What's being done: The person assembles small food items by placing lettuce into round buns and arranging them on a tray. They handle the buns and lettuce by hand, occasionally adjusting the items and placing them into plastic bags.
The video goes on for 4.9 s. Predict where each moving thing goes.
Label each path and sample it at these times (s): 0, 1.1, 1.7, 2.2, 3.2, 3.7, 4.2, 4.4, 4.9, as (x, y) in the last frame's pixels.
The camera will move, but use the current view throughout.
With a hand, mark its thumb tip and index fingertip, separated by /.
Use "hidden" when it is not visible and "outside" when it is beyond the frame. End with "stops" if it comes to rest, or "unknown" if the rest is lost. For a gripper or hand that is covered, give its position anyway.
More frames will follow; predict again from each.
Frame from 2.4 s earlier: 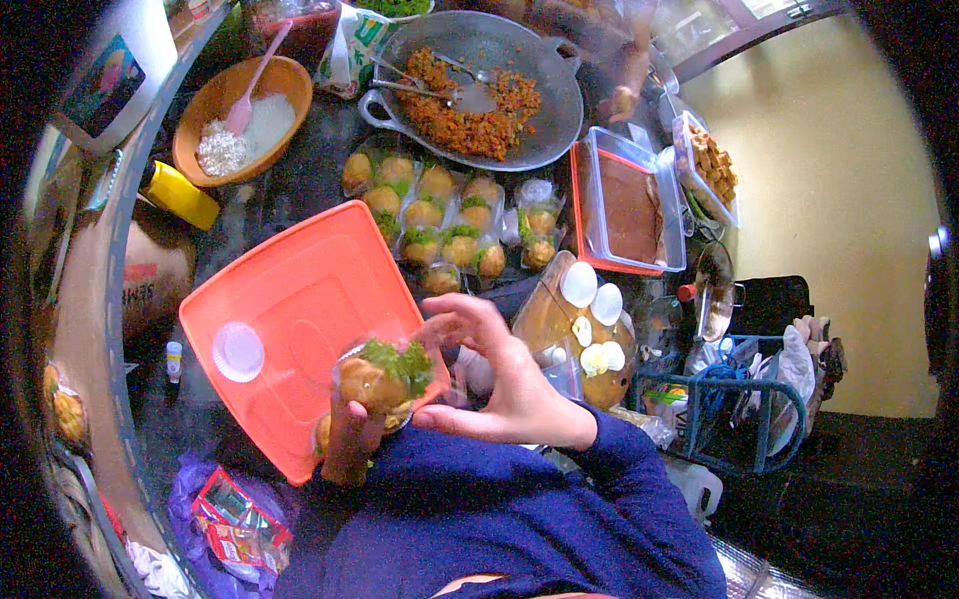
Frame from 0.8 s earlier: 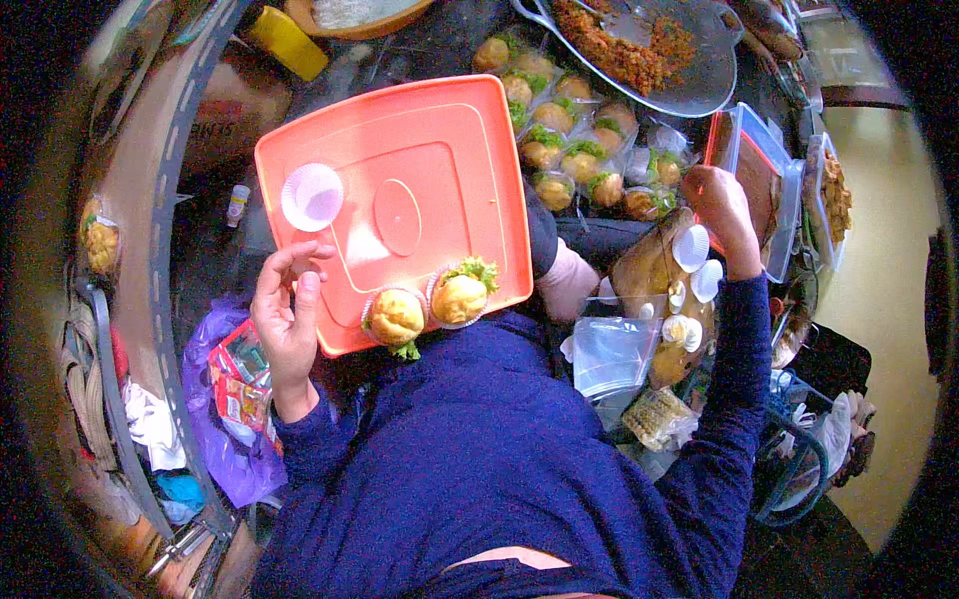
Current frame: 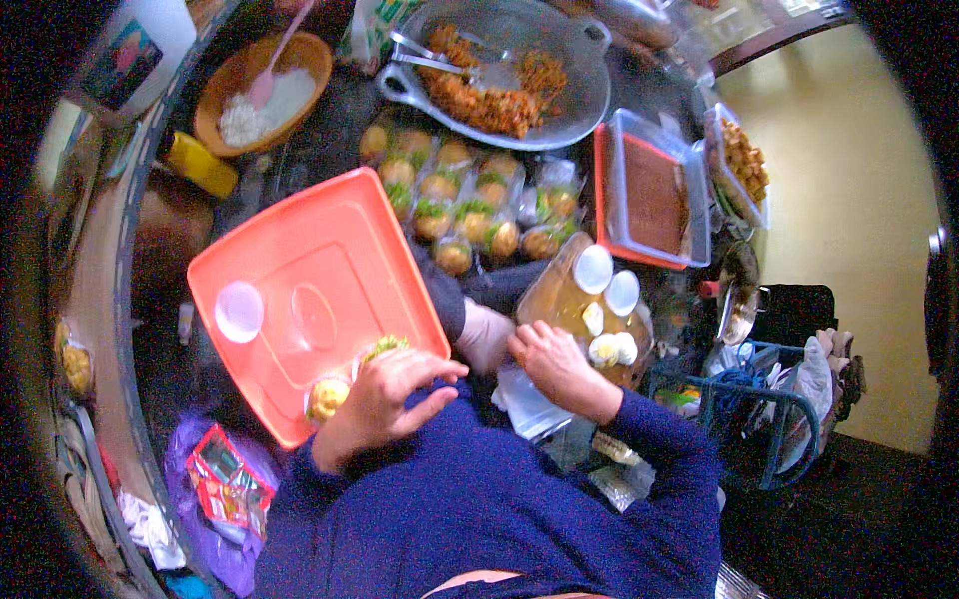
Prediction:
small clear plastic bag: hidden (489, 349) (486, 350) (482, 354) (714, 167) hidden hidden hidden hidden
left hand: (451, 397)/(459, 374) (464, 374)/(473, 365) (453, 365)/(460, 355) (447, 369)/(454, 358) (440, 371)/(449, 362) (442, 373)/(450, 365) (437, 369)/(446, 360) (433, 364)/(442, 356) (438, 368)/(448, 362)
right hand: (525, 360)/(519, 351) (499, 347)/(497, 329) (491, 336)/(488, 328) (483, 344)/(484, 336) (728, 140)/(728, 107) (752, 38)/(756, 22) (738, 26)/(740, 15) (729, 31)/(733, 21) outside

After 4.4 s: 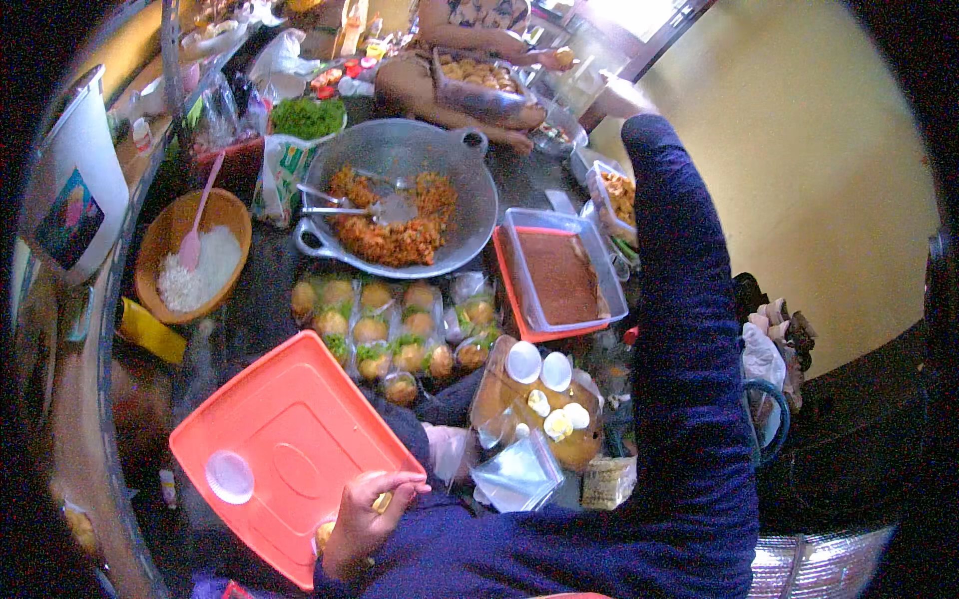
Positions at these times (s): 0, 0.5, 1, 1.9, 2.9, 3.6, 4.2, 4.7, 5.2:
small clear plastic bag: hidden hidden hidden (438, 463) (439, 458) (400, 447) (379, 476) (355, 478) (365, 527)
left hand: (414, 486)/(419, 477) (420, 488)/(426, 480) (407, 490)/(413, 481) (377, 480)/(386, 480) (391, 499)/(395, 485) (350, 483)/(356, 481) (370, 483)/(354, 469) (340, 480)/(335, 483) (348, 506)/(340, 462)
right hand: (588, 96)/(591, 83) (546, 80)/(550, 75) (495, 134)/(501, 132) (475, 502)/(405, 450) (440, 456)/(443, 450) (402, 473)/(399, 462) (403, 479)/(395, 461) (363, 468)/(352, 455) (372, 485)/(374, 488)

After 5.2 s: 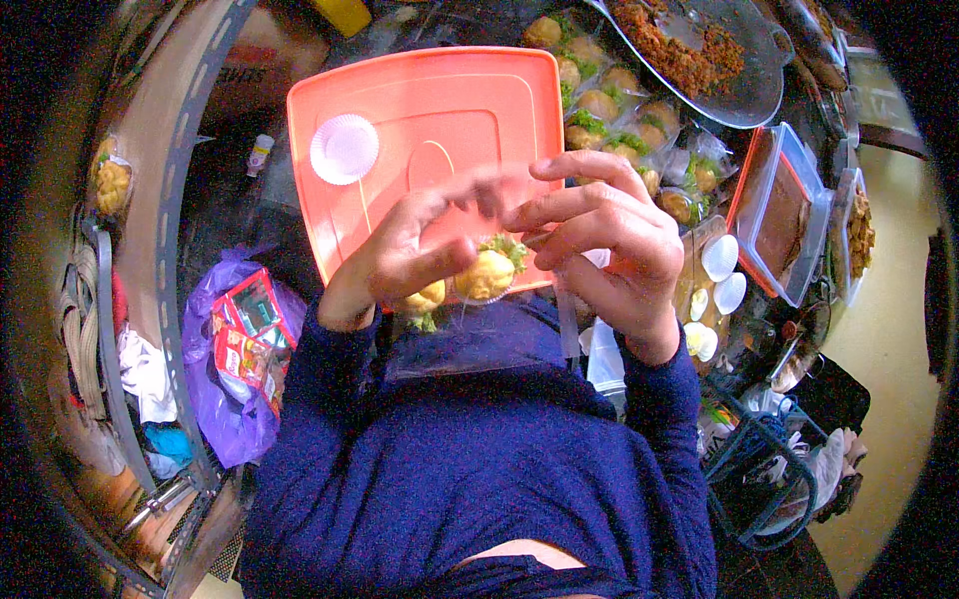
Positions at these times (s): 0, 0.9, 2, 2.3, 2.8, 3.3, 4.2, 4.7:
bun with lettuce in paper cup: (485, 273) (486, 271) (545, 232) (539, 250) (528, 253) (535, 234) (535, 225) (519, 229)
small clear plastic bag: (487, 292) (410, 243) (501, 262) (510, 270) (518, 252) (518, 232) (523, 220) (513, 225)
left hand: (490, 252)/(509, 197) (411, 217)/(411, 189) (507, 273)/(503, 240) (512, 282)/(504, 234) (512, 272)/(497, 210) (518, 264)/(509, 166) (487, 251)/(521, 192) (510, 265)/(507, 183)
right hand: (542, 247)/(549, 253) (488, 301)/(485, 227) (546, 252)/(539, 195) (531, 275)/(532, 212) (535, 269)/(527, 220) (520, 281)/(532, 209) (549, 244)/(567, 240) (535, 260)/(569, 216)

